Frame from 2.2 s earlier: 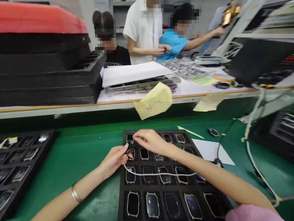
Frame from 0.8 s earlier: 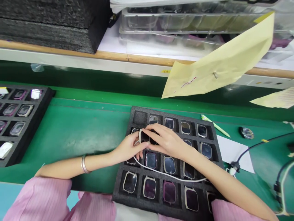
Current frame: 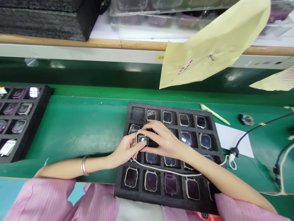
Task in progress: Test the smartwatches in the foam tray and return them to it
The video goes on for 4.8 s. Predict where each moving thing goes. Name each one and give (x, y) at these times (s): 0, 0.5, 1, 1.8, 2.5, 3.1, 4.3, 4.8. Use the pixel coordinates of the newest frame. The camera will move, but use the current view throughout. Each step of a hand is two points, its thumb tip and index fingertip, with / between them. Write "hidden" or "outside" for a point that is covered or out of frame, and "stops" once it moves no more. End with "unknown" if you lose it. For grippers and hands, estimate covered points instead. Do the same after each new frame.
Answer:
black charging dock with white cable: (142, 142) (146, 136) (151, 135) (150, 143) (151, 148) (153, 140) (161, 145) (162, 150)
silver square smartwatch: (142, 140) (137, 112) (138, 115) stops
silver square smartwatch: (151, 115) (153, 116) (154, 116) (151, 141) (152, 146) (161, 129) (154, 117) (154, 117)
silver square smartwatch: (168, 117) (168, 117) (168, 117) (168, 117) (168, 117) (168, 117) (164, 143) (163, 148)
left hand: (148, 140)/(145, 142) (155, 145)/(151, 141) (159, 147)/(157, 141) (158, 146)/(152, 145) (159, 150)/(155, 147) (161, 155)/(157, 143) (175, 155)/(169, 148) (171, 154)/(166, 151)
right hand: (142, 148)/(138, 132) (138, 118)/(135, 107) (153, 121)/(152, 114) (153, 148)/(149, 136) (151, 156)/(151, 140) (157, 136)/(157, 123) (165, 151)/(162, 139) (164, 155)/(162, 142)

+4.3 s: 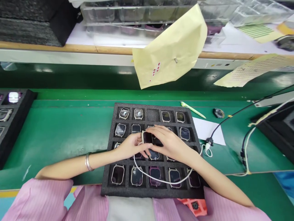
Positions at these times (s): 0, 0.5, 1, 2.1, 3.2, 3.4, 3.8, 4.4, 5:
black charging dock with white cable: (143, 139) (144, 143) (145, 145) (156, 139) (154, 143) (154, 145) (154, 144) (155, 142) (155, 140)
silver square smartwatch: (147, 138) (146, 142) (146, 144) (151, 115) (151, 115) (150, 115) (154, 116) stops
silver square smartwatch: (166, 116) (166, 116) (166, 116) (167, 117) (154, 141) (154, 143) (154, 142) (164, 135) (169, 117)
left hand: (154, 146)/(151, 141) (151, 146)/(148, 144) (151, 147)/(148, 146) (165, 152)/(161, 145) (161, 147)/(156, 149) (161, 148)/(157, 150) (160, 147)/(156, 148) (163, 156)/(159, 147) (163, 152)/(158, 146)
right hand: (147, 144)/(144, 133) (146, 148)/(144, 136) (146, 151)/(144, 137) (166, 120)/(163, 113) (154, 130)/(150, 125) (149, 119)/(146, 114) (151, 121)/(150, 112) (162, 141)/(161, 126) (181, 121)/(181, 115)

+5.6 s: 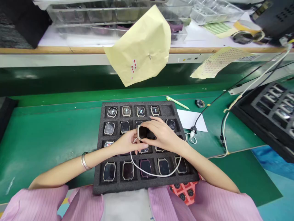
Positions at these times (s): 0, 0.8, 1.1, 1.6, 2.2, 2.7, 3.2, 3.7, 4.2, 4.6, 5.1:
black charging dock with white cable: (139, 136) (141, 140) (141, 140) (141, 141) (142, 141) (144, 137) (144, 136) (141, 136) stops
silver square smartwatch: (143, 133) (142, 138) (142, 138) (142, 139) (143, 139) (169, 110) stops
silver square smartwatch: (170, 125) (170, 125) (170, 125) (170, 125) (170, 125) (170, 125) (172, 125) (145, 137) (144, 133) stops
left hand: (149, 146)/(144, 138) (148, 142)/(143, 142) (148, 141)/(143, 142) (148, 141)/(142, 143) (148, 143)/(145, 143) (150, 147)/(148, 141) (150, 147)/(147, 140) (149, 150)/(149, 136) (151, 140)/(146, 137) (149, 137)/(146, 136) (147, 137)/(145, 134)
right hand: (141, 140)/(140, 129) (141, 143)/(139, 134) (142, 143)/(140, 133) (140, 147)/(140, 133) (142, 146)/(141, 135) (165, 114)/(166, 107) (172, 130)/(172, 122) (146, 143)/(144, 132) (145, 138)/(141, 129) (142, 139)/(141, 129) (141, 140)/(140, 128)

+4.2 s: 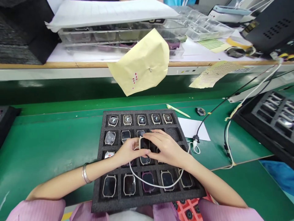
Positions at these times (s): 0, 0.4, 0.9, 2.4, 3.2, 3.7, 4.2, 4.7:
black charging dock with white cable: (142, 145) (143, 145) (141, 146) (142, 150) (143, 149) (139, 149) (135, 148) (132, 151)
silver square smartwatch: (144, 144) (144, 144) (142, 144) (142, 147) (144, 147) (174, 133) (173, 133) (171, 132)
silver square smartwatch: (156, 133) (156, 133) (156, 133) (156, 133) (156, 133) (156, 133) (157, 136) (136, 148)
left hand: (152, 152)/(147, 147) (150, 148)/(146, 147) (147, 148)/(145, 145) (146, 150)/(144, 147) (149, 150)/(147, 147) (145, 161)/(145, 152) (141, 158)/(141, 151) (141, 161)/(141, 147)
right hand: (145, 149)/(141, 139) (143, 150)/(141, 139) (141, 150)/(140, 138) (142, 154)/(141, 141) (143, 154)/(143, 142) (173, 139)/(172, 130) (158, 140)/(156, 132) (136, 154)/(133, 144)

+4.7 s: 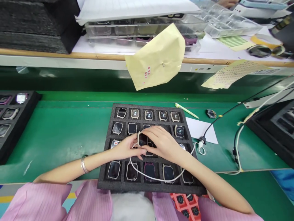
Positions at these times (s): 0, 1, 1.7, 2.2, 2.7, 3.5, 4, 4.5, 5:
black charging dock with white cable: (139, 142) (141, 147) (139, 141) (135, 141) (132, 145) (134, 147) (134, 148) (131, 146) (133, 147)
silver square smartwatch: (143, 139) (142, 145) (164, 131) (163, 130) stops
silver square smartwatch: (147, 127) (147, 127) (147, 127) (145, 135) (134, 144) stops
left hand: (147, 151)/(147, 139) (146, 148)/(143, 147) (144, 151)/(143, 144) (140, 155)/(141, 143) (139, 148)/(136, 147) (139, 149)/(139, 145) (139, 151)/(138, 148) (140, 153)/(140, 145) (136, 146)/(137, 145)
right hand: (142, 145)/(140, 136) (140, 153)/(140, 140) (157, 133)/(154, 126) (145, 140)/(144, 131) (136, 149)/(133, 139) (136, 150)/(135, 139) (136, 150)/(135, 140) (137, 149)/(134, 138) (134, 151)/(132, 137)

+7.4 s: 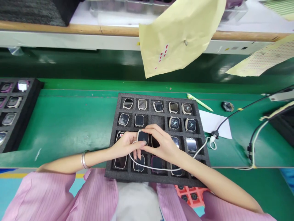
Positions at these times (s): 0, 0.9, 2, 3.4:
black charging dock with white cable: (142, 140) (142, 132) (130, 137) (135, 142)
silver square smartwatch: (143, 138) (159, 119) (153, 120) hidden
silver square smartwatch: (140, 120) (140, 120) (133, 135) (140, 119)
left hand: (149, 142)/(144, 145) (149, 144)/(146, 139) (138, 144)/(136, 141) (138, 156)/(139, 149)
right hand: (141, 145)/(141, 132) (154, 126)/(155, 117) (134, 141)/(129, 131) (140, 124)/(140, 114)

